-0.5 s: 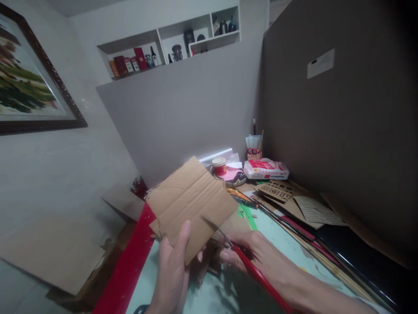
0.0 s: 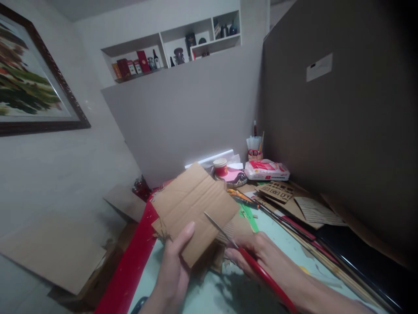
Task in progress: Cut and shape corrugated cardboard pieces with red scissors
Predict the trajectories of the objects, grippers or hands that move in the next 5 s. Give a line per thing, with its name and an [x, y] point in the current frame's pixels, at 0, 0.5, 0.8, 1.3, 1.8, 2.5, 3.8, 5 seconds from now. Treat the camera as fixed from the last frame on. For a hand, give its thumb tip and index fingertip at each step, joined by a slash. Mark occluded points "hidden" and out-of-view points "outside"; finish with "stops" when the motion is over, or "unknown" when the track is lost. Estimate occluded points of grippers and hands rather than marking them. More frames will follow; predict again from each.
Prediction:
red-handled scissors: [243, 253] [245, 256] [248, 262] [246, 265] [255, 310] [238, 301] [238, 294] [248, 294]
brown cardboard sheet: [194, 211] [195, 216] [195, 218] [194, 219] [194, 235] [181, 240] [183, 240] [192, 247]
left hand: [193, 222]/[185, 215] [196, 224]/[177, 209] [196, 227]/[175, 211] [193, 225]/[177, 213] [191, 244]/[176, 226] [170, 239]/[169, 225] [177, 242]/[170, 222] [187, 254]/[176, 229]
right hand: [223, 250]/[246, 268] [221, 260]/[240, 271] [222, 258]/[249, 274] [234, 286]/[246, 266] [230, 299]/outside [206, 303]/outside [203, 295]/[243, 306] [213, 301]/[243, 310]

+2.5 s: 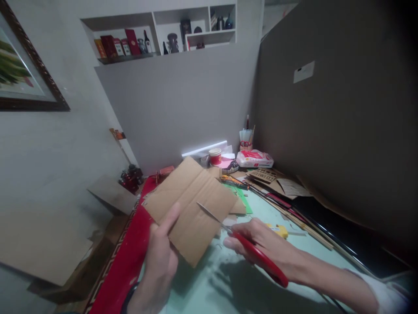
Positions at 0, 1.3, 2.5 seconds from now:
brown cardboard sheet: [190, 208] [192, 208] [199, 214]
left hand: [182, 206]/[177, 199] [189, 208]/[178, 196] [197, 218]/[183, 202]
right hand: [220, 242]/[251, 251] [215, 241]/[243, 247] [222, 245]/[242, 253]

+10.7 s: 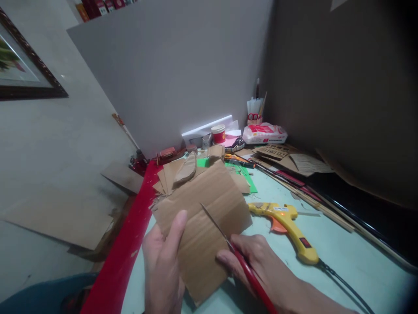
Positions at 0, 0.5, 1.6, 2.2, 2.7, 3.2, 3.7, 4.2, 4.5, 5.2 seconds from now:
red-handled scissors: [239, 258] [237, 256] [231, 259] [226, 245] [225, 242] [224, 238] [228, 239] [245, 218] [291, 195] [278, 178]
brown cardboard sheet: [202, 229] [200, 233] [201, 249] [199, 241] [207, 240] [202, 244] [211, 254] [196, 263] [178, 252] [189, 242]
creased rectangular cardboard strip: hidden hidden hidden hidden hidden hidden hidden [226, 200] [226, 200] [234, 207]
left hand: [186, 209]/[180, 200] [188, 216]/[180, 202] [189, 220]/[188, 211] [189, 213]/[183, 204] [198, 214]/[188, 201] [186, 206]/[186, 203] [194, 204]/[192, 210] [176, 210]/[174, 212] [157, 209]/[157, 208] [213, 190]/[226, 191]
right hand: [217, 249]/[239, 270] [211, 256]/[233, 273] [201, 258]/[232, 273] [200, 239]/[224, 258] unknown

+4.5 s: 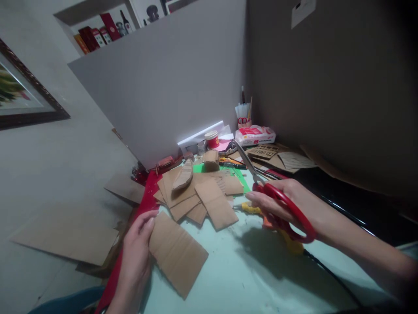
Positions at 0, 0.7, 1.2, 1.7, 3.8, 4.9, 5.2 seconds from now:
red-handled scissors: [271, 192] [262, 177] [261, 189] [266, 175] [248, 201] [246, 206] [246, 207]
brown cardboard sheet: [177, 253] [175, 213] stops
creased rectangular cardboard strip: [216, 203] [223, 207] [228, 206] [233, 173] [201, 161] [197, 173] [197, 176]
left hand: [157, 215]/[157, 215] [207, 193]/[220, 193] [216, 191]/[224, 196] [206, 174]/[206, 180] [196, 169]/[188, 162] [213, 179]/[194, 173] [212, 183]/[194, 175]
right hand: [242, 192]/[265, 210] [242, 178]/[260, 191] [245, 185]/[264, 195] [251, 175]/[266, 186] [237, 201]/[246, 213] unknown

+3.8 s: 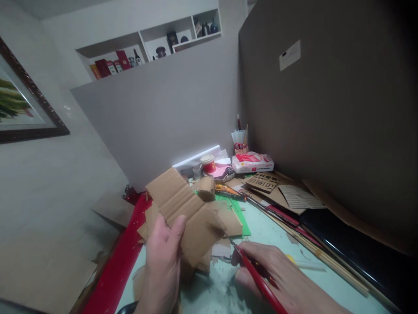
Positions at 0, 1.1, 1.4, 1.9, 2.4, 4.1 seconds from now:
red-handled scissors: [247, 264] [245, 267] [245, 268] [246, 269] [249, 272] [253, 284]
creased rectangular cardboard strip: [184, 215] [181, 225] [181, 229] [182, 229] [190, 236] [201, 257]
left hand: [183, 212]/[177, 198] [204, 226]/[184, 210] [203, 229]/[184, 212] [211, 236]/[188, 211] [219, 243]/[201, 215] [216, 241]/[190, 220]

